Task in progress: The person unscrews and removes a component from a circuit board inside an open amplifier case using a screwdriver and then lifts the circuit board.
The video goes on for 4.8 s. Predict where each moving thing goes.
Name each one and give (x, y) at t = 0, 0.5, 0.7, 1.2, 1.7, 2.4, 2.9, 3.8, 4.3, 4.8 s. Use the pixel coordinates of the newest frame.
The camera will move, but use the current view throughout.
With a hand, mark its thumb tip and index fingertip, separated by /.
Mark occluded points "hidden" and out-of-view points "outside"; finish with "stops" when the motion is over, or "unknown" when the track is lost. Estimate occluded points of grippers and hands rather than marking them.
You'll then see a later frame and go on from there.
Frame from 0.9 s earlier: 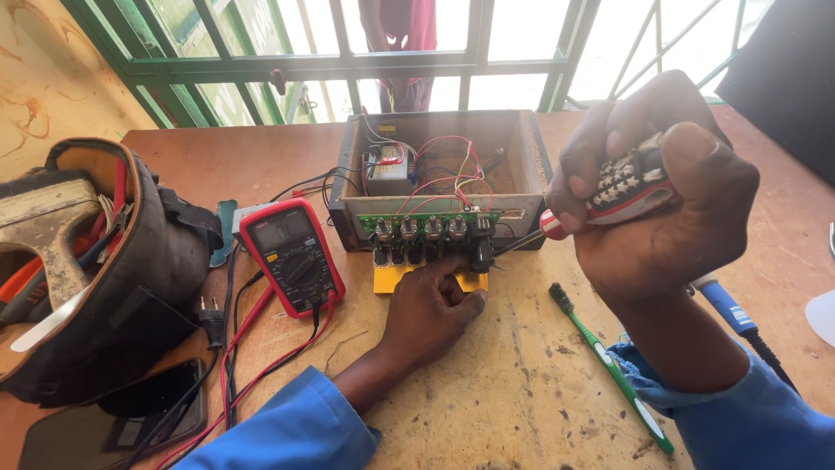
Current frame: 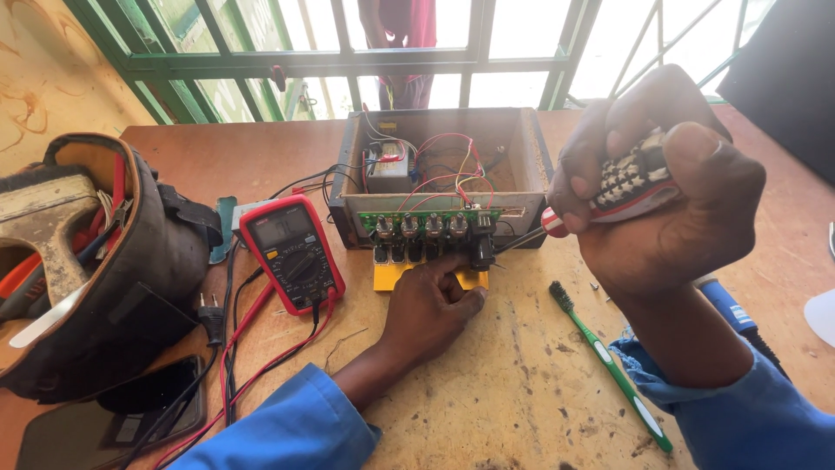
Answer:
screwdriver with red and checkered handle: (603, 201) (562, 212) (568, 206) (598, 208) (588, 201) (581, 201) (595, 196) (663, 151) (639, 146) (643, 171)
left hand: (480, 292)/(483, 272) (471, 284)/(483, 268) (472, 283)/(480, 266) (468, 278)/(476, 274) (474, 262)/(462, 274) (478, 263)/(457, 262) (478, 266)/(465, 269) (589, 290)/(577, 297) (569, 321)/(549, 323) (417, 287)/(395, 271)
right hand: (675, 141)/(616, 150) (608, 173)/(554, 186) (619, 138)/(562, 195) (650, 133)/(584, 184) (631, 118)/(573, 176) (634, 113)/(585, 174) (659, 99)/(590, 165) (710, 106)/(691, 132) (685, 157)/(636, 171) (618, 170)/(655, 145)

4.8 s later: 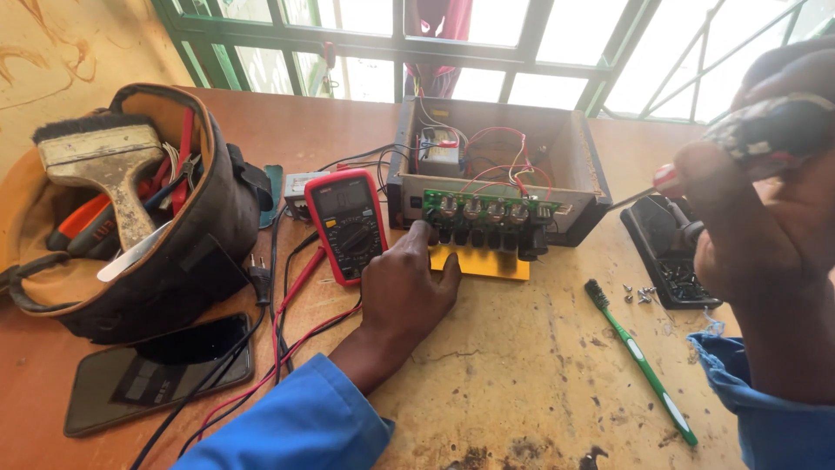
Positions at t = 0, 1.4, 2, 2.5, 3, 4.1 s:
screwdriver with red and checkered handle: (711, 157) (622, 248) (605, 263) (593, 274) (599, 263) (597, 262)
green and yellow circuit board with knobs: (487, 232) (487, 232) (487, 232) (487, 232) (487, 232) (512, 290)
left hand: (454, 260)/(432, 243) (453, 267)/(435, 250) (461, 270)/(436, 251) (463, 274)/(438, 259) (456, 272)/(442, 261) (468, 293)/(448, 265)
right hand: (685, 155)/(728, 132) (612, 251)/(635, 260) (589, 267)/(614, 269) (569, 278)/(593, 270) (582, 258)/(611, 219) (549, 363)/(577, 345)

